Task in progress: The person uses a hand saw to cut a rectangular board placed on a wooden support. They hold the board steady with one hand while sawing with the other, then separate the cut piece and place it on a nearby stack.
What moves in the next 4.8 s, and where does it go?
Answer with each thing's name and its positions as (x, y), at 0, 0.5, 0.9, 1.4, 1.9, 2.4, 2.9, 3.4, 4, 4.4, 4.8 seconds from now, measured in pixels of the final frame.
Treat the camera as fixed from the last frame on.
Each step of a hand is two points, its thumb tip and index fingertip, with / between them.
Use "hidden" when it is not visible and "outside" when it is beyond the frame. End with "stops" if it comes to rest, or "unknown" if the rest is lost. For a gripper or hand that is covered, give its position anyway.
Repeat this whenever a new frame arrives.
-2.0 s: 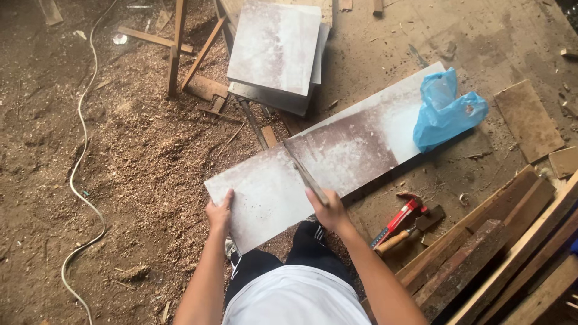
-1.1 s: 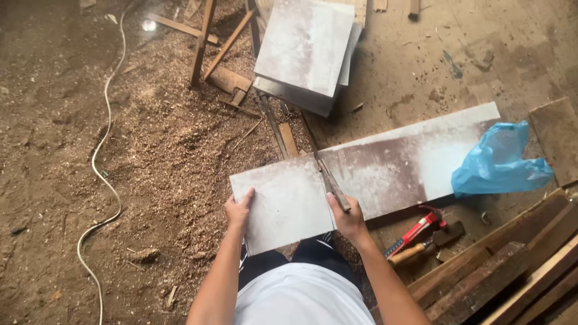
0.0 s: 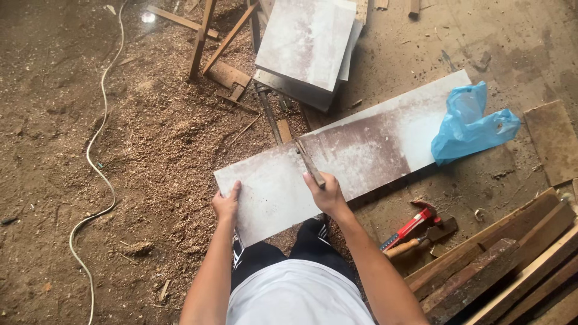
hand saw with wooden handle: (308, 161) (314, 170) (306, 158) (308, 159) (310, 160) (310, 163) (305, 150) (319, 183) (300, 136) (317, 177) (296, 132)
left hand: (240, 182)/(233, 189) (240, 183)/(232, 188) (241, 185)/(233, 190) (242, 181)/(209, 174) (242, 185)/(220, 187) (238, 180)/(231, 183) stops
right hand: (306, 175)/(314, 190) (318, 189)/(324, 203) (305, 173)/(311, 184) (310, 179)/(311, 175) (311, 175)/(312, 181) (316, 185)/(319, 196) (305, 159)/(308, 175) (330, 211)/(332, 220) (301, 150)/(307, 167) (323, 198)/(325, 210) (294, 142)/(298, 159)

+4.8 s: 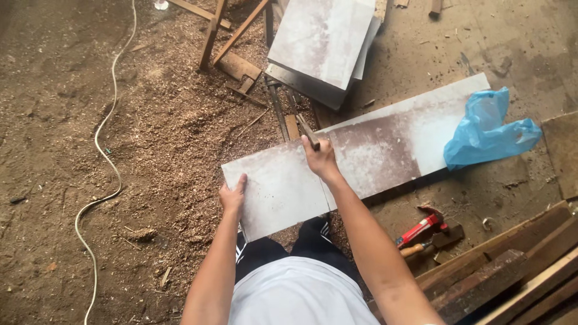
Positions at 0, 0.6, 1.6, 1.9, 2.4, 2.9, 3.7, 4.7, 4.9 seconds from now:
hand saw with wooden handle: (306, 129) (320, 143) (328, 146) (341, 185) (319, 132) (338, 177) (341, 188) (337, 181) (324, 145)
left hand: (246, 175)/(240, 180) (247, 173)/(240, 177) (249, 170)/(243, 174) (248, 168)/(244, 171) (249, 169)/(244, 171) (249, 167)/(245, 170) (250, 165)/(243, 167) (251, 169)/(245, 169) (251, 170)/(245, 172)
right hand: (304, 139)/(307, 157) (318, 152)/(319, 170) (326, 156)/(328, 174) (348, 211)/(351, 229) (315, 138)/(318, 153) (341, 199)/(339, 214) (347, 216)/(347, 232) (341, 205)/(340, 222) (321, 154)/(321, 169)

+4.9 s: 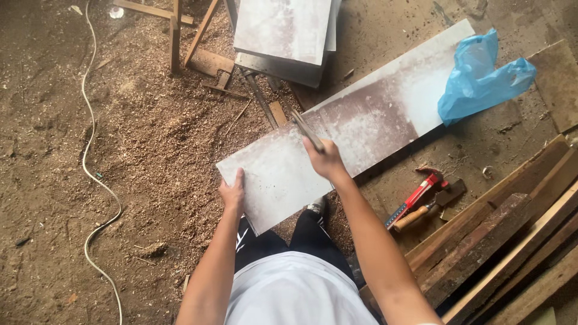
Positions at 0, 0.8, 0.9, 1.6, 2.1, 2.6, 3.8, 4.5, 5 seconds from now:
hand saw with wooden handle: (305, 130) (319, 147) (311, 133) (321, 151) (323, 162) (308, 124) (336, 174) (309, 125) (322, 134)
right hand: (305, 140)/(308, 155) (326, 164)/(326, 180) (309, 141)/(312, 156) (327, 168)/(328, 182) (328, 182)/(335, 202) (310, 139)/(316, 154) (349, 199)/(353, 217) (309, 139)/(315, 152) (329, 153)/(335, 164)

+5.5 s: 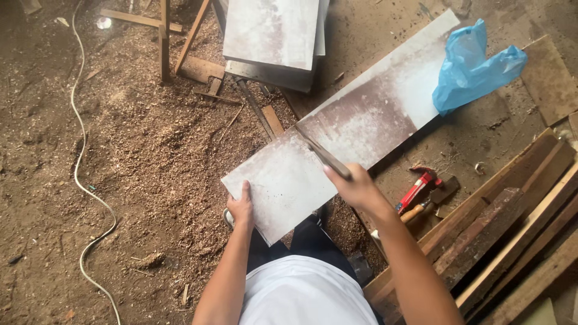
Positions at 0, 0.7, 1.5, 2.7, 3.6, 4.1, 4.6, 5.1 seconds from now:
hand saw with wooden handle: (321, 152) (295, 124) (295, 136) (296, 132) (284, 127) (315, 158) (291, 128) (306, 145)
left hand: (246, 181)/(241, 185) (248, 185)/(237, 190) (264, 146)/(267, 150) (291, 156)/(267, 159) (289, 151)/(269, 155) (292, 157)/(269, 153) (290, 156)/(271, 158) (292, 156)/(271, 160)
right hand: (327, 170)/(333, 184) (297, 135)/(304, 148) (300, 146)/(308, 155) (301, 144)/(306, 158) (288, 137)/(293, 151) (331, 192)/(342, 209) (295, 148)/(304, 164) (317, 171)/(322, 183)

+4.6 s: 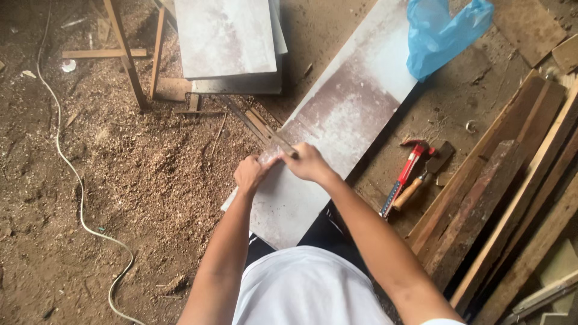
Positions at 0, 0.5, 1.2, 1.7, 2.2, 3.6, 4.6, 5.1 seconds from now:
hand saw with wooden handle: (271, 135) (289, 150) (310, 164) (294, 150) (284, 142) (298, 146) (284, 139) (258, 122)
long white and brown mottled board: (332, 118) (334, 121) (333, 118) (332, 119) (330, 117) (325, 105) stops
left hand: (279, 160)/(263, 165) (281, 159)/(263, 167) (282, 159)/(258, 156) (282, 159)/(262, 158) (282, 158)/(261, 159) (275, 151)/(257, 166) stops
right hand: (280, 155)/(292, 168) (305, 173)/(314, 183) (333, 195)/(347, 211) (310, 177)/(324, 187) (298, 164)/(305, 174) (313, 173)/(330, 184) (300, 162)/(316, 176) (253, 134)/(267, 146)

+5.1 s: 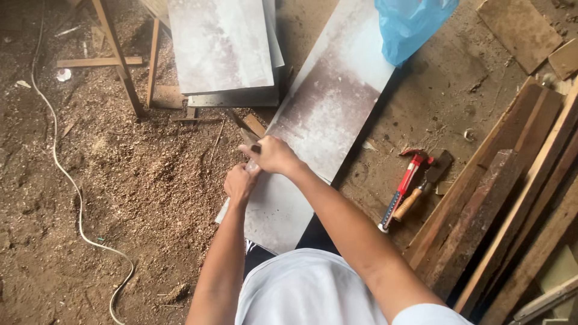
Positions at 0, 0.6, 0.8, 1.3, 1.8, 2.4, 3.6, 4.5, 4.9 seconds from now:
hand saw with wooden handle: (247, 137) (281, 155) (258, 139) (282, 164) (248, 136) (268, 152) (284, 170) (262, 151) (275, 165)
long white and brown mottled board: (317, 116) (317, 116) (318, 117) (316, 116) (317, 119) (317, 119) (325, 128) (326, 126) (318, 120)
right hand: (243, 149)/(258, 160) (297, 178)/(314, 192) (262, 155)/(275, 166) (302, 197)/(323, 209) (255, 152)/(266, 157) (283, 174)/(294, 186) (302, 201)/(320, 212) (273, 175)/(287, 179) (297, 194)/(315, 205)

